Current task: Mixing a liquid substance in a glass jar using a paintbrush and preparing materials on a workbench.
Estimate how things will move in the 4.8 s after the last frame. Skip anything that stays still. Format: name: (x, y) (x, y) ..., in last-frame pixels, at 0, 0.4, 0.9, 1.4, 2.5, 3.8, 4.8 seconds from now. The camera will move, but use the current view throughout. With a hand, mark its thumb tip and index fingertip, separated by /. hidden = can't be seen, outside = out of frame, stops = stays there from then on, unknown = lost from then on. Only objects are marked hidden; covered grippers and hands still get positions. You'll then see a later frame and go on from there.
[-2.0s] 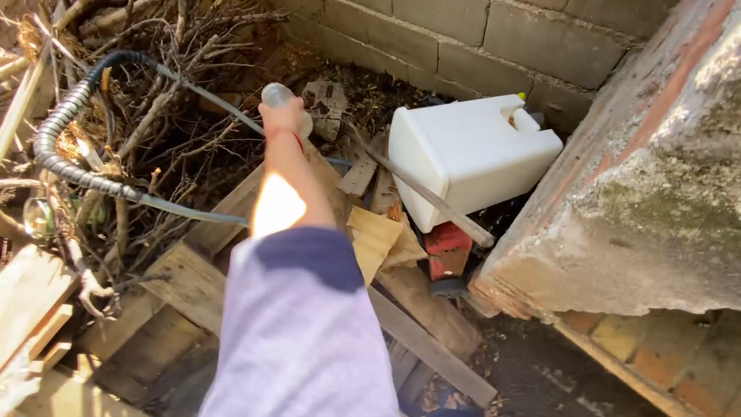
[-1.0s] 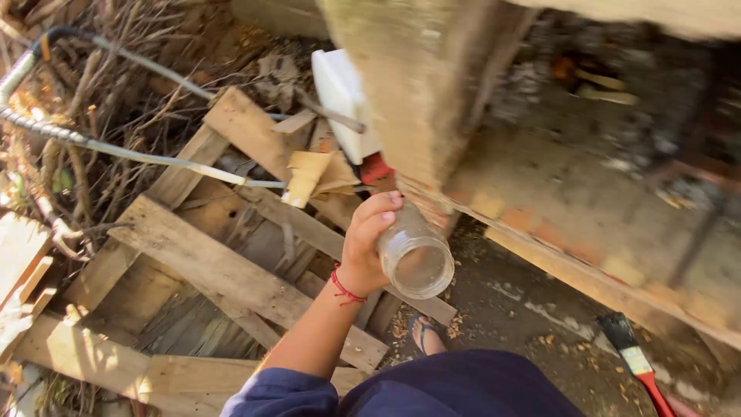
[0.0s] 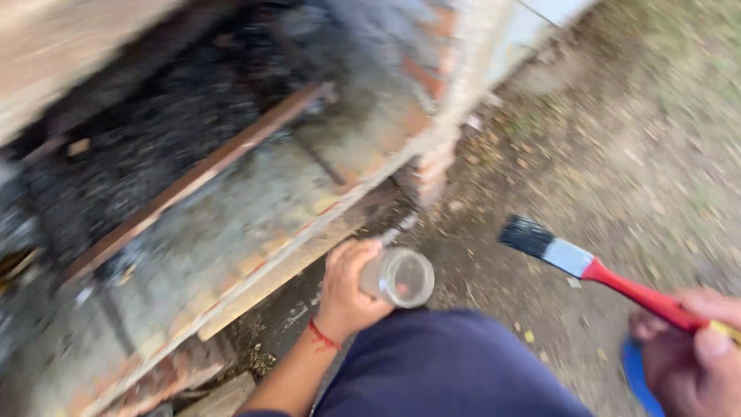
clear glass jar: (396, 277) (546, 127) outside outside outside stops
red-handled paintbrush with dark bristles: (614, 279) outside outside outside outside stops
left hand: (405, 287)/(378, 248) (527, 160)/(532, 98) (689, 21)/outside outside outside outside outside
right hand: (708, 333)/(694, 302) outside outside outside outside outside outside

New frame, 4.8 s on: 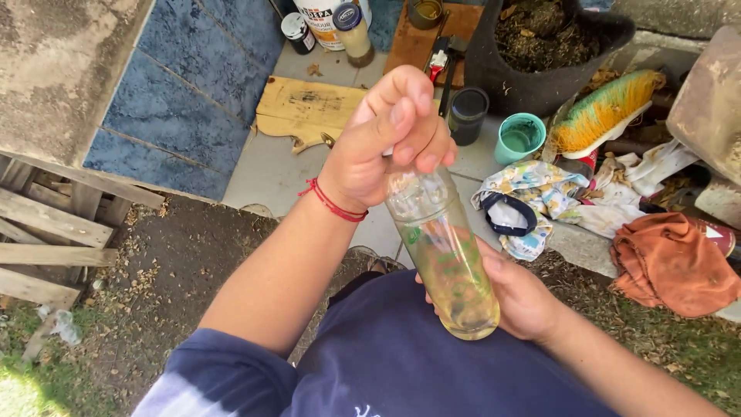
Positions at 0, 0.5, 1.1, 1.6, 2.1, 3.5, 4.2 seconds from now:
clear plastic bottle of yellowish liquid: (442, 249) (450, 261) (447, 411) (391, 296) (379, 251) (293, 257) (292, 259)
white bottle cap: (375, 66) (409, 157) hidden hidden (334, 240) (245, 146) (269, 190)
left hand: (413, 108)/(424, 108) (459, 158)/(467, 155) unknown
right hand: (484, 255)/(429, 232) (478, 313)/(431, 226) outside (403, 333)/(399, 271) (396, 272)/(397, 226) (238, 233)/(255, 165) (223, 250)/(253, 181)

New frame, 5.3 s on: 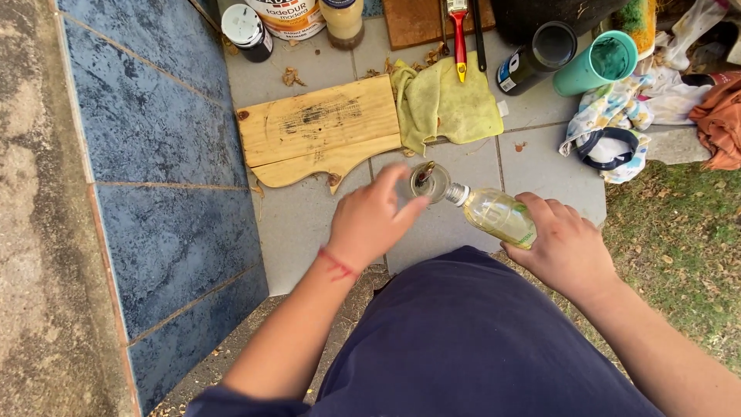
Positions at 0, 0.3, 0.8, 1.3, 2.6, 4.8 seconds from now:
red-handled paintbrush with dark bristles: (424, 177) (427, 164) (428, 157) (428, 156) (419, 167) (425, 173)
left hand: (418, 202)/(405, 179) (439, 166)/(415, 174) (437, 159)/(413, 169) (439, 158)/(413, 169) (438, 164)/(427, 159) unknown
right hand: (506, 248)/(521, 203) (505, 253)/(522, 207) (506, 254)/(525, 205) (506, 250)/(524, 204) (493, 245)/(512, 197) (715, 175)/(680, 94)

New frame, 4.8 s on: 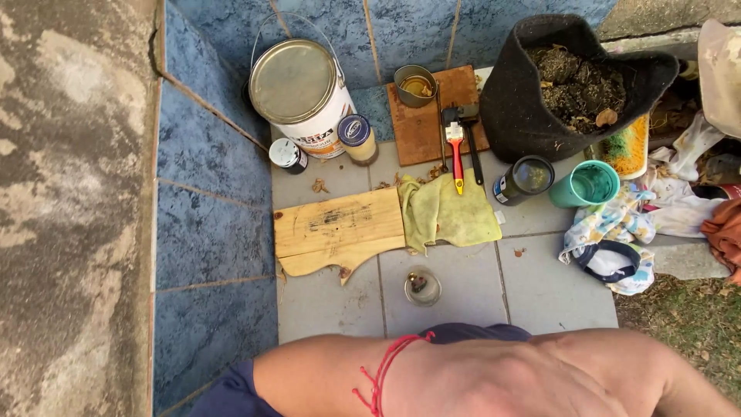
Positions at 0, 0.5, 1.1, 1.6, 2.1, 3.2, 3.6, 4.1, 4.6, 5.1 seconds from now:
clear plastic bottle of yellowish liquid: hidden (481, 205) (412, 112) stops
white bottle cap: hidden (483, 178) (414, 87) (423, 80) (413, 80) stops
amber-stained jar of varnish: (359, 141) (359, 141) (359, 141) (364, 146) (388, 207) (409, 204) (397, 204) (383, 221) (382, 217) (375, 214)
blue jar lid with white inside: (353, 130) (353, 130) (353, 130) (362, 134) (381, 192) (316, 201) (331, 241) (327, 239) (333, 243) (332, 243)
right hand: (620, 342)/(592, 262) (458, 220)/(480, 194) (399, 131)/(422, 95) (406, 127)/(434, 88) (380, 247)/(387, 169) (380, 234)/(413, 177) (378, 230)/(399, 175) (380, 244)/(375, 202) (376, 241)/(390, 196) (374, 228)/(371, 195)

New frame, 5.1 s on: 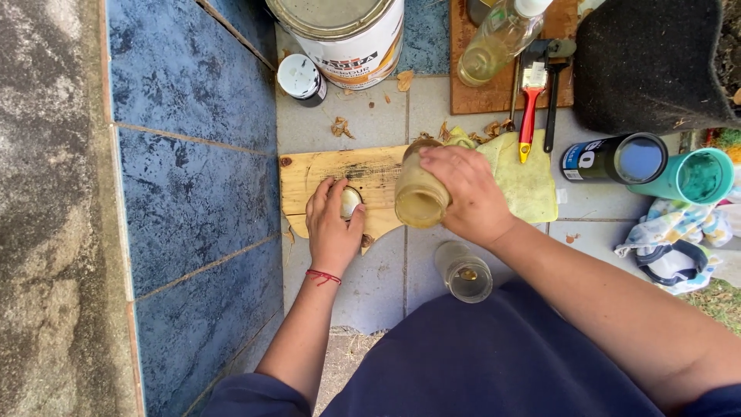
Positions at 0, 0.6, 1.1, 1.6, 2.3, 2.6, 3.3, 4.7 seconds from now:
clear glass jar: (463, 272) (463, 272) (466, 272) (466, 275) (468, 277) (461, 281) (468, 338) (506, 334)
red-handled paintbrush with dark bristles: (465, 275) (465, 275) (465, 275) (465, 275) (465, 275) (457, 280) outside outside
left hand: (361, 209)/(345, 181) (417, 268)/(418, 242) (450, 294)/(448, 245) (454, 301)/(455, 240) (465, 295)/(472, 243) (472, 302)/(466, 251) (481, 354)/(463, 296) (510, 346)/(506, 299)
right hand: (413, 201)/(420, 161) (413, 213)/(423, 160) (420, 213)/(420, 159) (419, 208)/(421, 154) (413, 207)/(413, 155) (416, 208)/(418, 143) outside/(509, 397) (526, 410)/(534, 407)

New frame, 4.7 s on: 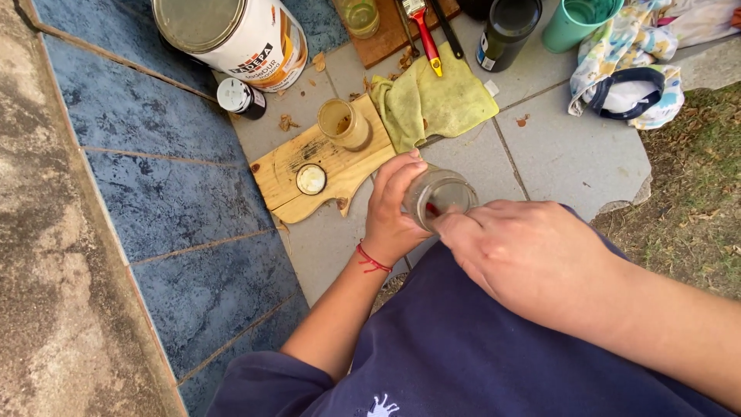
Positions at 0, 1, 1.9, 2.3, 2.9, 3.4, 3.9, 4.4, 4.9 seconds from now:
clear glass jar: (439, 199) (436, 195) (439, 201) (436, 192) (445, 201) (442, 204) (451, 209) (496, 207) (537, 189)
red-handled paintbrush with dark bristles: (434, 210) (455, 204) (465, 209) (459, 197) (464, 225) (462, 221) (478, 206) (519, 235) (588, 194)
left hand: (452, 211)/(419, 167) (457, 205)/(420, 159) (456, 215)/(425, 161) (450, 196)/(419, 154) (453, 201)/(427, 161) (459, 213)/(426, 163) (472, 214)/(440, 169) (507, 218)/(489, 170) (556, 203)/(548, 151)
right hand: (454, 240)/(461, 235) (460, 234)/(458, 213) (468, 216)/(460, 202) (479, 232)/(466, 212) (465, 236)/(460, 215) (476, 244)/(455, 224) (487, 246)/(473, 222) (522, 245)/(509, 225) (594, 209)/(576, 181)

